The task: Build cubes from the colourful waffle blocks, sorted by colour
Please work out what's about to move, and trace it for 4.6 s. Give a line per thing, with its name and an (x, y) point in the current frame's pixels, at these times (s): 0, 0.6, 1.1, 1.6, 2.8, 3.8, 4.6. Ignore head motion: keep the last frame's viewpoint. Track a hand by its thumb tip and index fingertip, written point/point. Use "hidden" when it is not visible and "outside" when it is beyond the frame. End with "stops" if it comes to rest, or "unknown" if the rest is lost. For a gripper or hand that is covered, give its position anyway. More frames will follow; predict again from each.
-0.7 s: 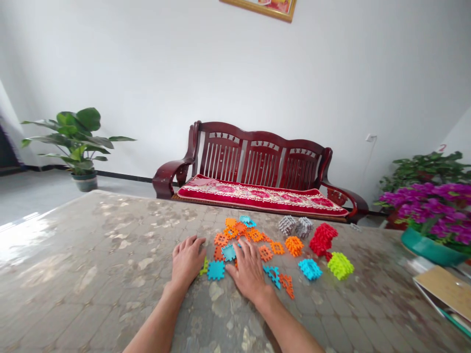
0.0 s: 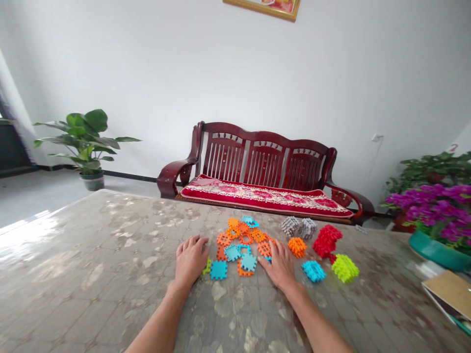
lime green square frame piece: (207, 266) (207, 266) (207, 266) (207, 266) (212, 268) hidden (214, 237)
bright blue solid square piece: (219, 271) (219, 271) (219, 271) (219, 271) (227, 282) (240, 266) (232, 255)
left hand: (205, 248)/(207, 240) (205, 248)/(207, 239) (205, 247)/(206, 239) (205, 244)/(206, 238) (220, 277)/(206, 249) (225, 261)/(219, 241) (252, 224)/(248, 217)
right hand: (261, 257)/(269, 241) (263, 268)/(267, 249) (260, 265)/(265, 248) (263, 261)/(270, 247) (265, 258)/(271, 248) (270, 255)/(269, 246) (259, 256)/(263, 243)

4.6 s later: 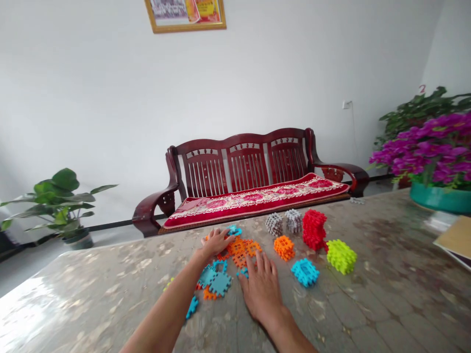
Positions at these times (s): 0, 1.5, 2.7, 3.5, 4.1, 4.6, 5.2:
bright blue solid square piece: (192, 307) (192, 307) (192, 307) (169, 276) (176, 270) stops
pale blue solid square piece: (220, 283) (194, 289) (178, 282) (184, 278) (188, 272) stops
pale blue solid square piece: (207, 277) (196, 275) (195, 263) stops
pale blue solid square piece: (233, 229) (243, 247) (243, 247) (243, 247) (243, 247) (235, 248) (222, 266)
blue square frame piece: (237, 232) (246, 250) stops
left hand: (233, 236)/(229, 229) (193, 302)/(200, 278) (257, 301)/(256, 264) (188, 282)/(177, 267) (190, 278)/(184, 265) stops
right hand: (242, 274)/(246, 256) (256, 268)/(256, 251) (254, 259)/(254, 251) (257, 260)/(256, 251) (257, 257)/(254, 242) (249, 249)/(243, 246) (252, 242)/(247, 238)

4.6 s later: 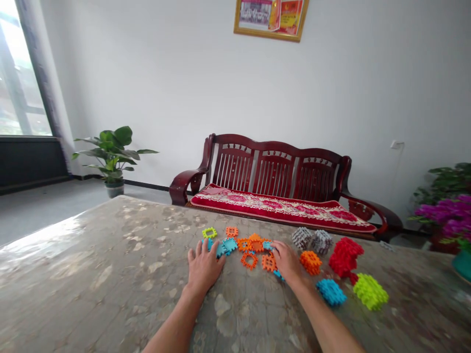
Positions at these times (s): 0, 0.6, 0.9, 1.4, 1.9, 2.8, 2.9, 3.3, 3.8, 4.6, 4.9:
pale blue solid square piece: (268, 245) (263, 255) stops
blue square frame piece: (271, 247) (275, 247) (275, 249) (271, 247) (269, 249) (273, 287) (273, 288) (305, 274) (335, 285) (330, 283) (329, 281)
right hand: (275, 250)/(269, 246) (281, 246)/(274, 240) (277, 255)/(275, 242) (277, 255)/(272, 251) (273, 253)/(268, 249) (272, 294)/(270, 272) (272, 294)/(271, 274) (303, 277)/(305, 259) (336, 286)/(339, 270) (329, 289)/(332, 269) (325, 285)/(332, 269)

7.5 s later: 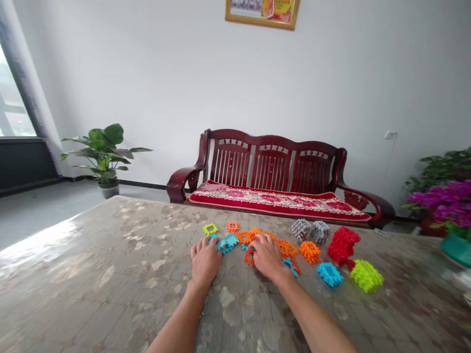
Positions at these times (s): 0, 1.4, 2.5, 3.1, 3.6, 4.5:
blue square frame piece: (246, 247) (259, 238) (266, 234) (280, 237) (260, 243) (330, 262)
orange square frame piece: (249, 258) (264, 248) (267, 254) (272, 253) (247, 255) (252, 264)
left hand: (217, 251)/(218, 239) (218, 250)/(219, 240) (218, 251)/(219, 239) (220, 250)/(219, 238) (247, 256)/(251, 253) (233, 245)/(237, 242)
right hand: (256, 251)/(249, 249) (263, 246)/(260, 245) (265, 240)/(272, 228) (283, 236)/(283, 234) (262, 242)/(261, 240) (329, 263)/(329, 254)

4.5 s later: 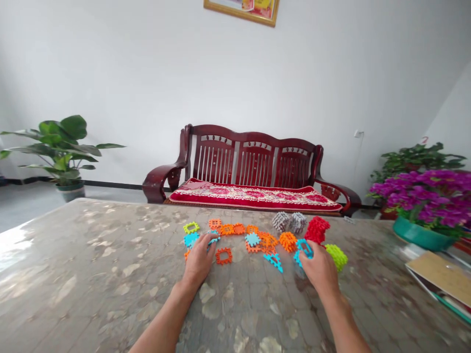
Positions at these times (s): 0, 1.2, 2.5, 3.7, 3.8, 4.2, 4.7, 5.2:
pale blue solid square piece: (210, 240) (198, 243) (211, 251) (221, 252) (221, 252) (220, 252) (218, 252) (237, 285)
blue square frame piece: hidden (210, 245) (211, 242) (216, 245) (216, 245) (215, 244) (214, 246) (217, 255)
orange square frame piece: (188, 254) (188, 254) (201, 261) (203, 265) stops
left hand: (214, 242)/(219, 239) (186, 241)/(184, 237) (204, 244)/(202, 242) (211, 248)/(204, 246) (208, 248)/(207, 247) (209, 246)/(208, 245) (205, 248)/(206, 247) (205, 242)/(208, 245)
right hand: (304, 250)/(305, 242) (265, 264)/(259, 253) (266, 266)/(258, 261) (263, 268)/(253, 265) stops

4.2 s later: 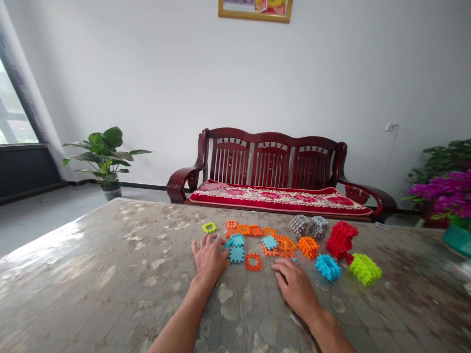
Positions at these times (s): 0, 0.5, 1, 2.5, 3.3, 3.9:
pale blue solid square piece: (236, 253) (234, 253) (254, 289) (264, 272) (263, 269) (265, 274)
blue square frame piece: (231, 245) (231, 246) (234, 256) (250, 266) (253, 259) (259, 267)
left hand: (225, 247)/(225, 245) (222, 248)/(223, 248) (222, 243)/(225, 245) (242, 252)/(243, 255) (256, 258)/(250, 257) (262, 263)/(261, 262)
right hand: (281, 273)/(270, 269) (280, 273)/(270, 270) (280, 273)/(270, 270) (266, 280)/(257, 259) (263, 281)/(261, 253) (260, 280)/(259, 257)

